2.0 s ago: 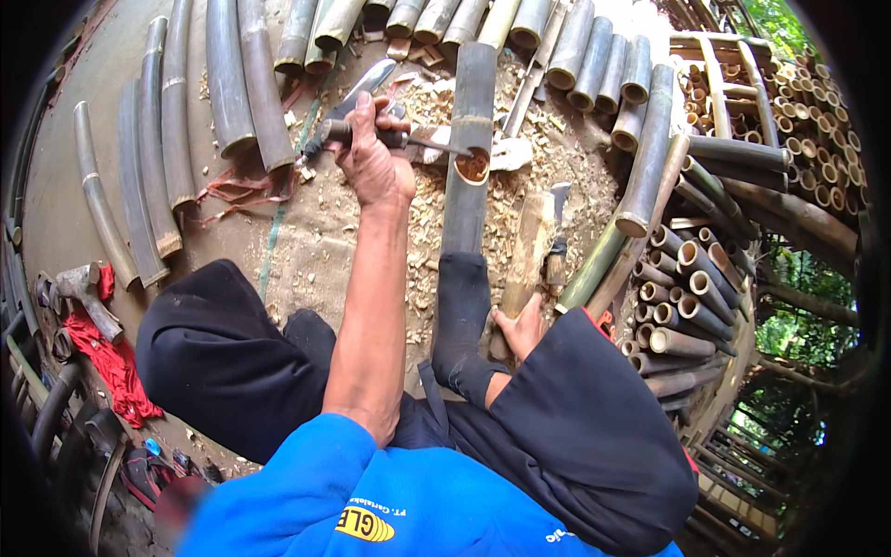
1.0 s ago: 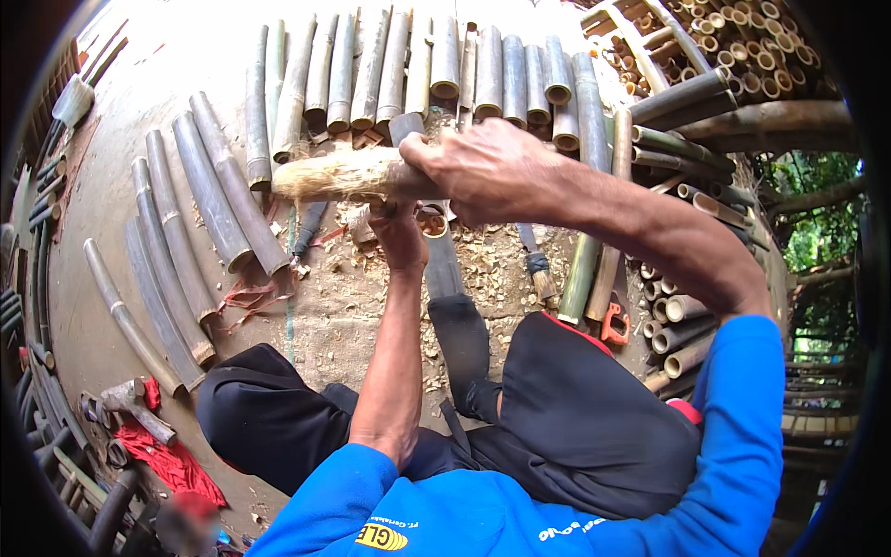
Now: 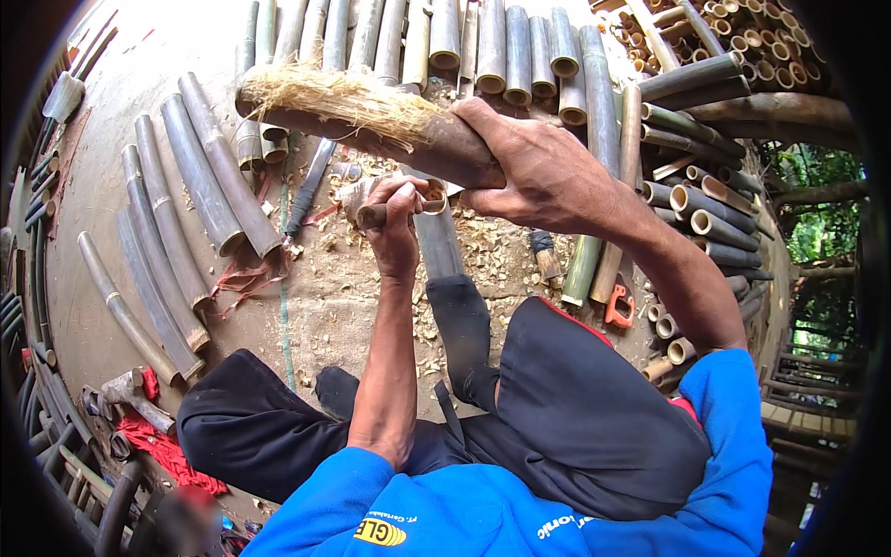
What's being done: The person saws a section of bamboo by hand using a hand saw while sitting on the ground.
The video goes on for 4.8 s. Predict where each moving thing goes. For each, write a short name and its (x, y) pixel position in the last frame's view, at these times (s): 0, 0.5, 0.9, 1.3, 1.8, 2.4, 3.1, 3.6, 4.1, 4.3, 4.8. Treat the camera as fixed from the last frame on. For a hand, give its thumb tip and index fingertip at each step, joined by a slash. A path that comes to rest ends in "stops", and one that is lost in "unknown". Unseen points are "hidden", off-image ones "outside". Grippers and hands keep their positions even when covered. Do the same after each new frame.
frayed wooden club mallet: (370, 123) (358, 131) (388, 160) (367, 138) (612, 178) (679, 209) (537, 177) (628, 163) (520, 145) (521, 171) (532, 247)
dark-handled metal chisel: (390, 210) (389, 215) (398, 209) (390, 200) (488, 217) (487, 209) (476, 211) (483, 144) (464, 161) (354, 136) (363, 325)
green bamboo pole: (589, 248) (589, 248) (589, 248) (589, 248) (589, 248) (589, 248) (589, 248) (589, 248) (589, 248) (589, 248) (623, 186)
left hand: (405, 187)/(418, 182) (399, 185)/(402, 181) (412, 189)/(401, 175) (414, 187)/(401, 177) (517, 227)/(503, 220) (518, 209)/(503, 205) (503, 209)/(497, 203) (514, 159)/(492, 165) (487, 171)/(480, 166) (360, 147)/(366, 144) (308, 230)/(297, 220)
right hand: (472, 191)/(474, 127) (456, 190)/(456, 127) (485, 188)/(451, 130) (485, 203)/(443, 119) (585, 261)/(616, 201) (641, 261)/(661, 228) (531, 262)/(555, 222) (601, 213)/(611, 189) (514, 229)/(539, 177) (492, 246)/(526, 206) (567, 247)/(592, 242)

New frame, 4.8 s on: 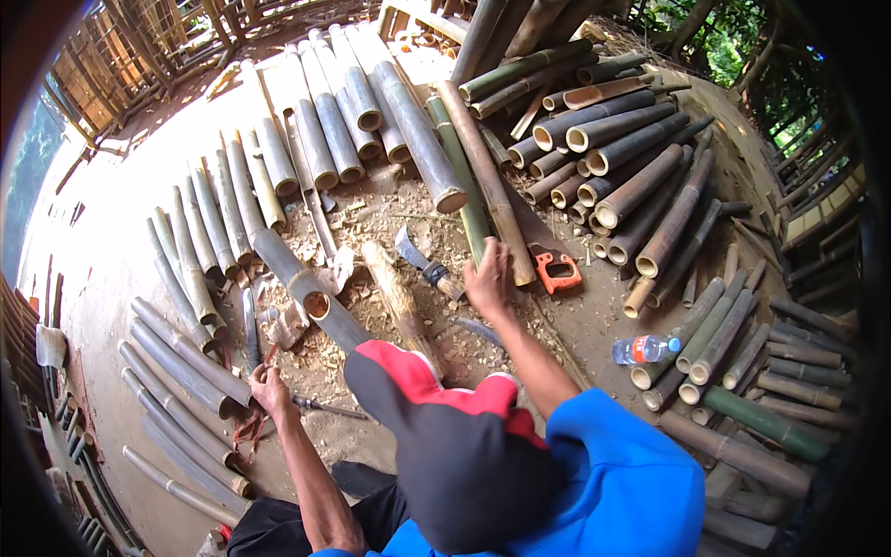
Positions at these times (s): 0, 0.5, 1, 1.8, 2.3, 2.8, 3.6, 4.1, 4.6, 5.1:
frayed wooden club mallet: (400, 304) (400, 304) (400, 304) (400, 304) (400, 304) (400, 304) hidden hidden (394, 271) (411, 325)
green bamboo pole: (461, 181) (484, 196) (419, 293) (205, 263) (210, 211) (157, 263) (199, 233) (189, 246) (171, 385) (149, 344)
left hand: (274, 369)/(266, 365) (400, 312)/(395, 284) (451, 263)/(466, 226) (249, 208)/(217, 190) (265, 215)/(238, 192) (231, 218)/(201, 200) (158, 113)/(125, 98) (174, 175)/(151, 138) (124, 391)/(119, 378) (152, 346)/(137, 305)
right hand: (469, 261)/(490, 240) (496, 257)/(507, 235) (567, 301)/(503, 340) (308, 296)/(305, 281) (311, 285)/(317, 276) (381, 305)/(389, 279) (449, 90)/(443, 34) (463, 29)/outside (447, 341)/(438, 301) (416, 305)/(421, 252)

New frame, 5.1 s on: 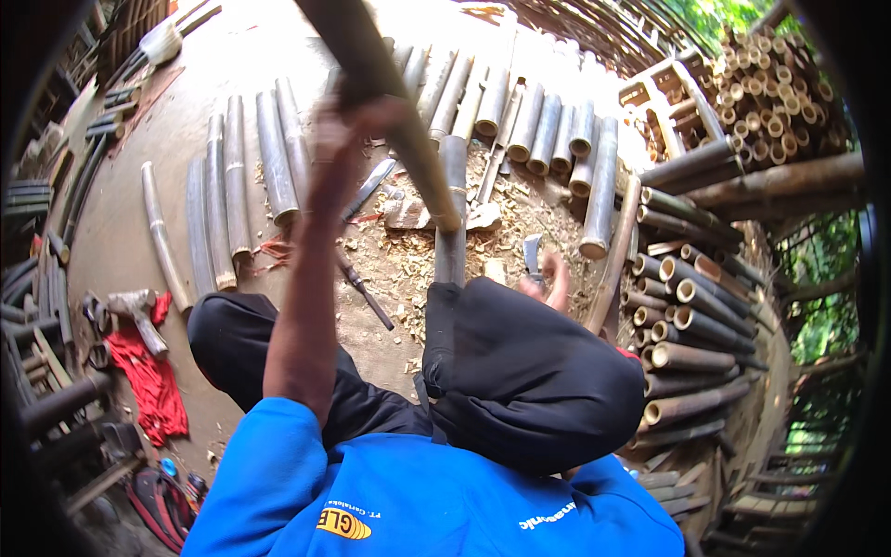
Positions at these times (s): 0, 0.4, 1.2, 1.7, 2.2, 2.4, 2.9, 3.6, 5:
green bamboo pole: (383, 104) (620, 134) (576, 166) (619, 250) (588, 271) stops
curved knife with black-wrapped handle: (533, 270) (533, 270) (533, 270) (533, 270) (545, 276) (534, 275) (531, 265) hidden (394, 179)
grey bamboo section with a round hole: (451, 227) (468, 194) (459, 215) (459, 215) (454, 221) (447, 224) (447, 233) stops
left hand: (386, 108)/(386, 74) (509, 230)/(504, 192) (548, 263)/(535, 235) (411, 206)/(408, 201) (465, 256)/(455, 256) (461, 260)/(442, 261) (456, 271)/(435, 263) (493, 270)/(523, 241) (486, 270)/(509, 227)
right hand: (521, 284)/(551, 255) (552, 146)/(556, 131) (500, 299)/(509, 264) (572, 321)/(587, 318) (533, 305)/(543, 301) (531, 303)/(538, 303) (532, 285)/(545, 280) (494, 267)/(497, 262) (474, 273)/(476, 270)

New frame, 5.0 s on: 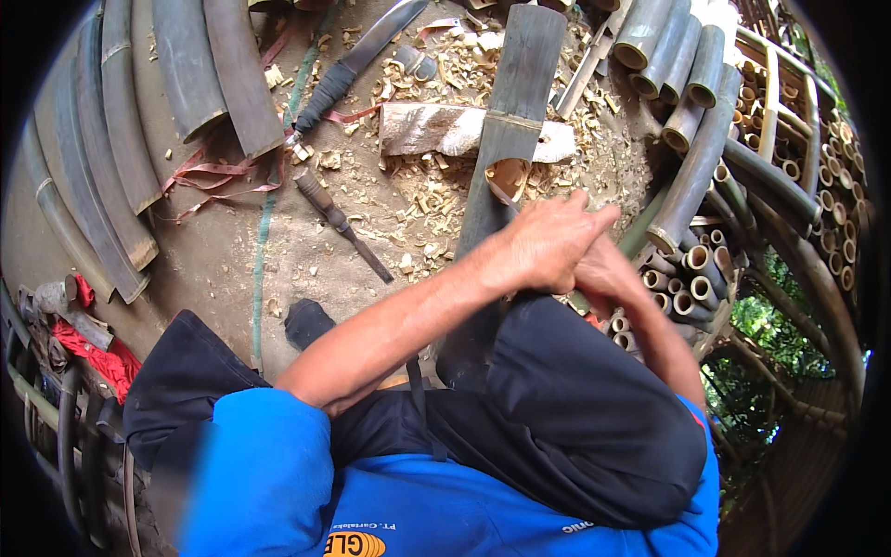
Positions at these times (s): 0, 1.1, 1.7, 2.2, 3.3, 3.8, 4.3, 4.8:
curved knife with black-wrapped handle: (518, 212) (513, 259) (514, 284) (544, 217) (460, 243) (511, 264) (590, 211) (623, 159)
left hand: (556, 270)/(610, 218) (442, 315)/(443, 273) (486, 331)/(459, 300) (480, 254)/(479, 226) (423, 286)/(405, 261) (454, 302)/(435, 272) (574, 204)/(639, 191) (586, 169)/(600, 109)
right hand: (535, 256)/(533, 235) (509, 215)/(471, 227) (498, 225)/(483, 252) (523, 184)/(497, 184) (463, 204)/(444, 221) (469, 219)/(448, 217) (555, 185)/(566, 164) (520, 133)/(527, 123)

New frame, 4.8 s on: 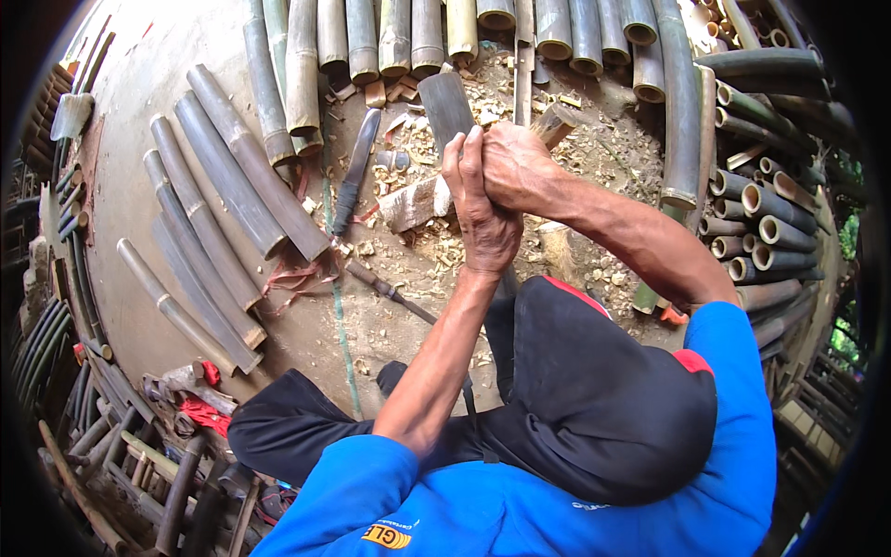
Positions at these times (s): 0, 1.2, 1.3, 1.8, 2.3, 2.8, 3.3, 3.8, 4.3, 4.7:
frayed wooden club mallet: (558, 256) (558, 256) (558, 256) (558, 256) (558, 256) (558, 256) (558, 256) (558, 256) (558, 256) (731, 356)
green bamboo pole: (668, 223) (668, 223) (668, 223) (668, 223) (683, 191) (720, 247) (715, 171) (594, 113) (672, 206) (617, 90)
curved knife with black-wrapped handle: (512, 156) (503, 270) (510, 285) (598, 245) (604, 256) stops
grey bamboo section with a round hole: (452, 128) (452, 128) (452, 128) (484, 203) (476, 196) (484, 233) stops
left hand: (526, 179)/(483, 131) (526, 273)/(562, 211) (512, 251)/(527, 185) (510, 232)/(477, 201) (499, 226)/(475, 200) (616, 282)/(611, 246) (663, 285)/(653, 214) (802, 298)/(812, 147) (754, 343)/(759, 192) unknown
right hand: (479, 178)/(484, 167) (507, 261)/(500, 238) (511, 247)/(510, 251) (600, 239)/(616, 219) (641, 268)/(668, 268) (676, 332)/(670, 297) (581, 304)/(609, 260) (473, 223)/(474, 175) (563, 270)/(583, 238) unknown

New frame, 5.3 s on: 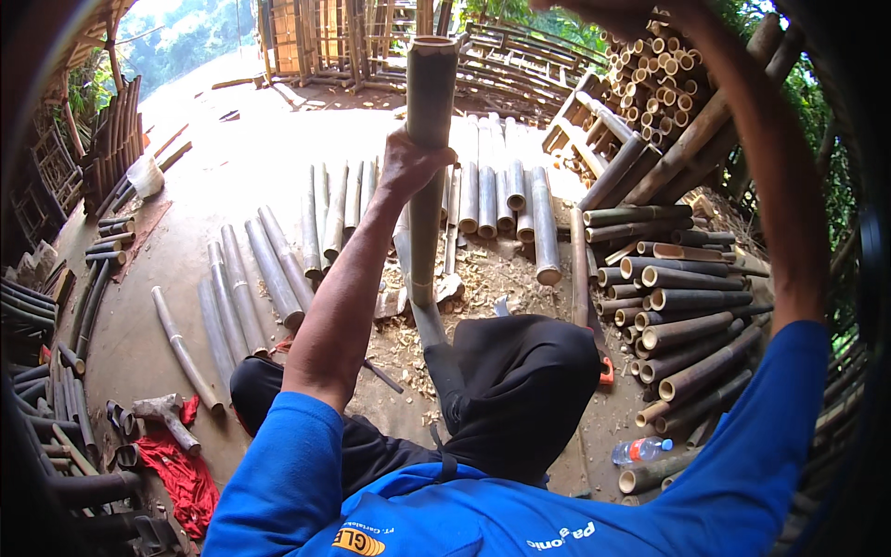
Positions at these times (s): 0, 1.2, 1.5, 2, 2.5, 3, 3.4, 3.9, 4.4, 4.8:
frayed wooden club mallet: hidden (510, 151) (474, 326) stops
green bamboo pole: (427, 167) (313, 220) (291, 269) (464, 170) (521, 197) (549, 234) (537, 150) (579, 286) stops
grey bamboo section with a round hole: (425, 309) (425, 309) (425, 309) (425, 309) (419, 284) (414, 294) (420, 289) (420, 289) (420, 289) (403, 292)
left hand: (445, 159)/(437, 148) (324, 200)/(315, 189) (256, 248)/(251, 243) (413, 271)/(411, 237) (450, 287)/(443, 278) (452, 286)/(446, 277) (489, 273)/(482, 232) (491, 336)/(491, 298) (418, 309)/(420, 287) (325, 328)/(325, 307)
right hand: (527, 46)/outside (520, 215)/(517, 193) (492, 355)/(512, 333) (416, 240)/(420, 208) (444, 227)/(448, 206) (471, 238)/(472, 212) (513, 270)/(515, 244) (531, 360)/(549, 349) (549, 327)/(564, 315) (424, 366)/(445, 363)

